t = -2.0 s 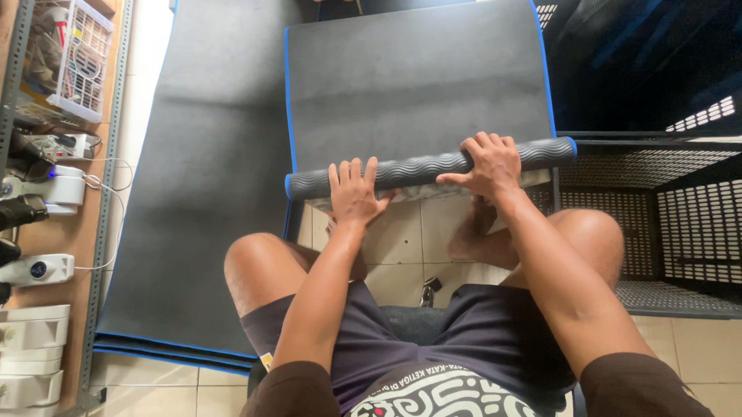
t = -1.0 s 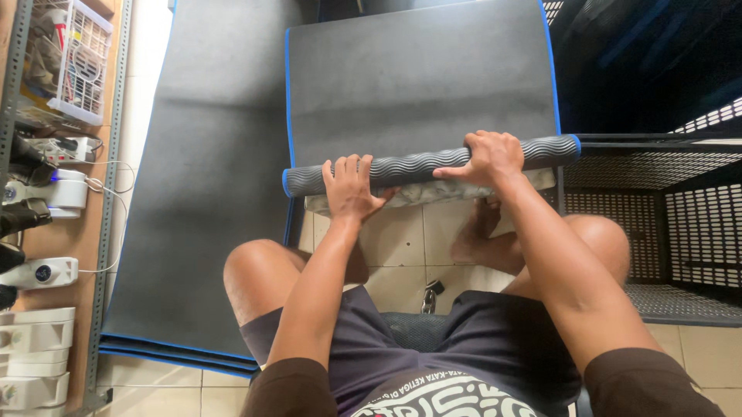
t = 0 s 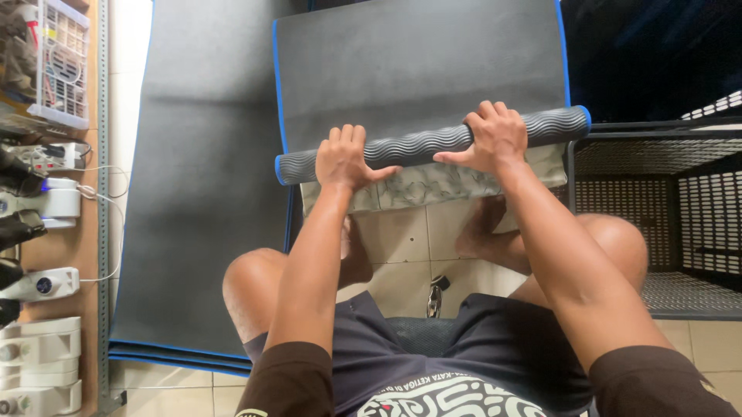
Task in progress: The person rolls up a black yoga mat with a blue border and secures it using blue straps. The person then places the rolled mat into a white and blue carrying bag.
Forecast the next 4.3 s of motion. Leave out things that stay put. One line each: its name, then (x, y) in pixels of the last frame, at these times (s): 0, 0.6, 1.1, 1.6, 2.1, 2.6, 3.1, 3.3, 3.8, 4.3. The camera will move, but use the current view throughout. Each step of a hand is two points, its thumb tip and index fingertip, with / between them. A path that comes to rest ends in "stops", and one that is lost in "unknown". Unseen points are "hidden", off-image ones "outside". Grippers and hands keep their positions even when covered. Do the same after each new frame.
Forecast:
black yoga mat with blue border: (424, 97) (424, 98) (424, 121) (427, 121) (425, 116) (424, 113) (420, 105) stops
left hand: (395, 170)/(360, 143) (397, 167)/(363, 140) (402, 204)/(362, 185) (397, 212)/(368, 178) (399, 196)/(366, 179) (399, 199)/(371, 165) (400, 187)/(368, 162) (402, 181)/(369, 157) (406, 164)/(368, 143) (406, 174)/(368, 163)
right hand: (438, 157)/(469, 125) (440, 164)/(469, 126) (446, 201)/(464, 157) (449, 198)/(478, 162) (447, 193)/(474, 153) (445, 184)/(475, 152) (445, 180)/(465, 132) (441, 175)/(471, 134) (437, 155)/(465, 120) (435, 177)/(465, 137)

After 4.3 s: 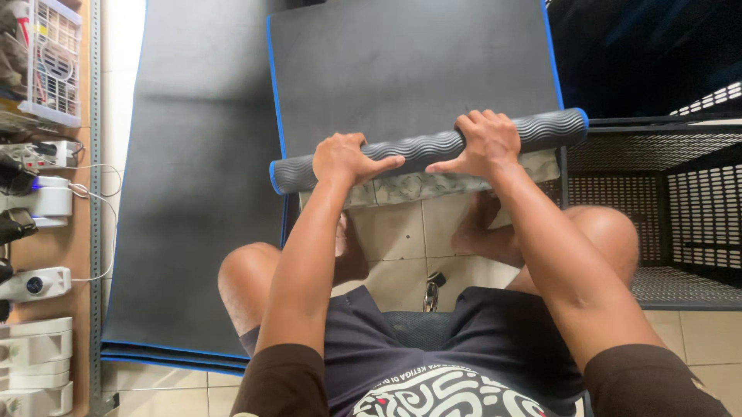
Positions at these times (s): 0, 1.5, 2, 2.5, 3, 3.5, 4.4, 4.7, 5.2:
black yoga mat with blue border: (417, 97) (417, 101) (416, 93) (414, 85) (414, 105) (415, 117) (416, 119) (416, 112) (414, 105)
left hand: (403, 168)/(365, 158) (400, 175)/(368, 155) (406, 160)/(365, 148) (396, 167)/(369, 132) (401, 190)/(371, 163) (403, 210)/(369, 178) (406, 204)/(368, 180) (400, 201)/(369, 165) (397, 195)/(365, 164)
right hand: (431, 171)/(461, 132) (434, 182)/(459, 143) (437, 169)/(455, 118) (429, 155)/(457, 119) (434, 183)/(458, 139) (430, 205)/(455, 168) (430, 206)/(453, 159) (430, 194)/(453, 159) (455, 187)/(475, 140)

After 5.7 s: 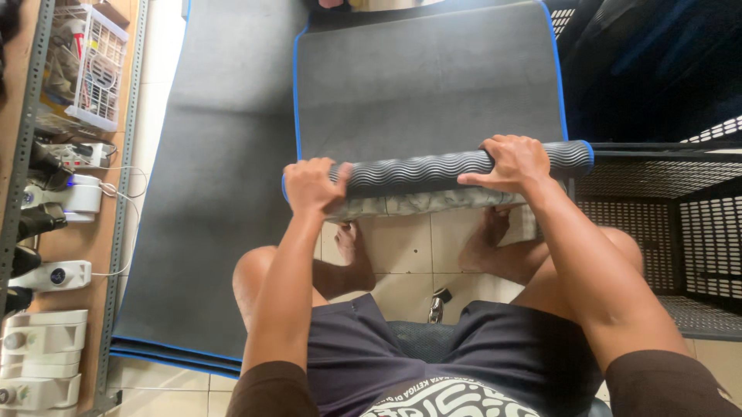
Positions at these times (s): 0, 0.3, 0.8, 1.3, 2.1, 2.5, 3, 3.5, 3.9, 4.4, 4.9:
left hand: (351, 168)/(332, 170) (310, 175)/(317, 170) (306, 181)/(292, 180) (299, 183)/(293, 184) (305, 183)/(289, 179) (306, 182)/(292, 188) (306, 183)/(293, 189) (318, 189)/(293, 187) (319, 184)/(294, 186) (319, 185)/(307, 215) (320, 186)/(300, 203)
right hand: (460, 182)/(484, 153) (501, 158)/(511, 151) (567, 140)/(575, 142) (568, 142)/(585, 138) (571, 141)/(583, 137) (571, 143)/(589, 147) (573, 144)/(587, 147) (575, 144)/(585, 141) (576, 146)/(578, 151) (564, 146)/(578, 168) (562, 150)/(572, 167)

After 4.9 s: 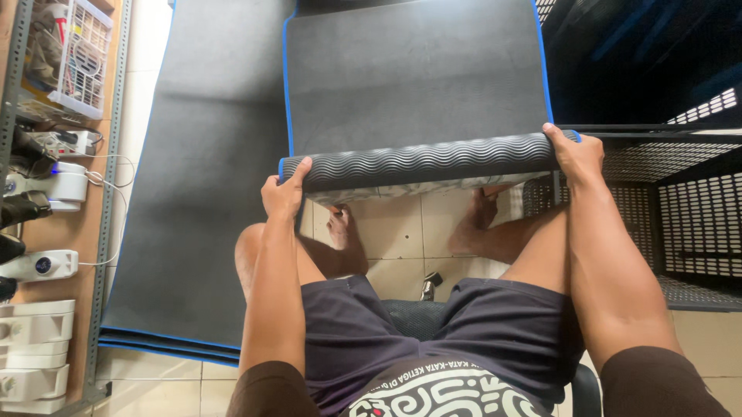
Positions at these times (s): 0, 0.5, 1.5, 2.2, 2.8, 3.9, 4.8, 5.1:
left hand: (314, 161)/(293, 181) (308, 157)/(287, 177) (305, 151)/(279, 154) (302, 156)/(281, 158) (302, 160)/(277, 159) (304, 146)/(279, 140) (368, 166)/(323, 144) (370, 162)/(338, 134)
right hand: (547, 128)/(557, 145) (552, 125)/(560, 131) (485, 147)/(505, 131) (547, 132)/(560, 144) (544, 128)/(560, 132) (541, 116)/(557, 128) (463, 175)/(481, 128) (458, 166)/(478, 126)

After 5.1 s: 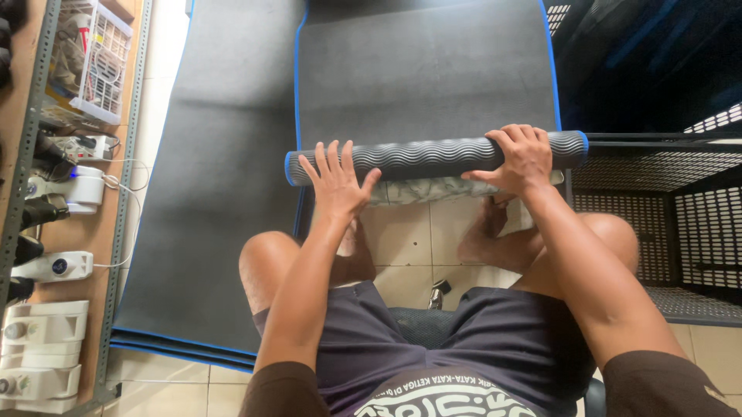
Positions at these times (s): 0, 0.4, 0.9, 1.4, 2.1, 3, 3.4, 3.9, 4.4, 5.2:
left hand: (379, 171)/(348, 143) (395, 182)/(373, 139) (389, 182)/(374, 150) (396, 205)/(376, 165) (393, 199)/(378, 161) (398, 191)/(380, 153) (398, 195)/(384, 158) (401, 189)/(384, 150) (394, 176)/(389, 147) (412, 187)/(399, 146)
right hand: (468, 176)/(489, 136) (468, 166)/(490, 130) (465, 181)/(483, 134) (466, 200)/(482, 160) (461, 193)/(473, 149) (461, 186)/(472, 143) (463, 192)/(470, 146) (450, 184)/(463, 143) (426, 179)/(436, 134) (426, 188)/(423, 138)

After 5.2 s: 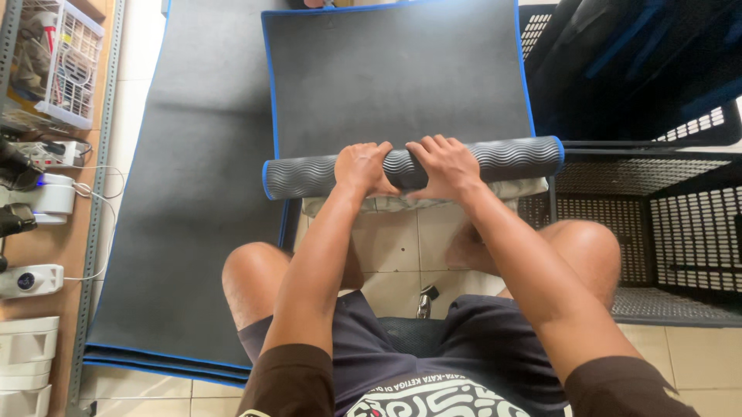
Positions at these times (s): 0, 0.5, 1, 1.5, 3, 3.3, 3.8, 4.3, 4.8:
black yoga mat with blue border: (402, 111) (403, 123) (402, 124) (405, 130) (411, 140) (408, 137) (411, 148) stops
left hand: (400, 197)/(387, 156) (395, 208)/(387, 164) (394, 206)/(387, 160) (338, 198)/(328, 165) (354, 207)/(336, 164) (353, 211)/(336, 170) (344, 206)/(340, 168) (359, 212)/(341, 168) (361, 210)/(344, 168)
right hand: (413, 198)/(410, 148) (414, 209)/(414, 167) (453, 200)/(454, 153) (454, 204)/(455, 157) (483, 202)/(488, 159) (481, 200)/(485, 152) (483, 210)/(482, 168) (481, 206)/(474, 157) (474, 201)/(474, 151)

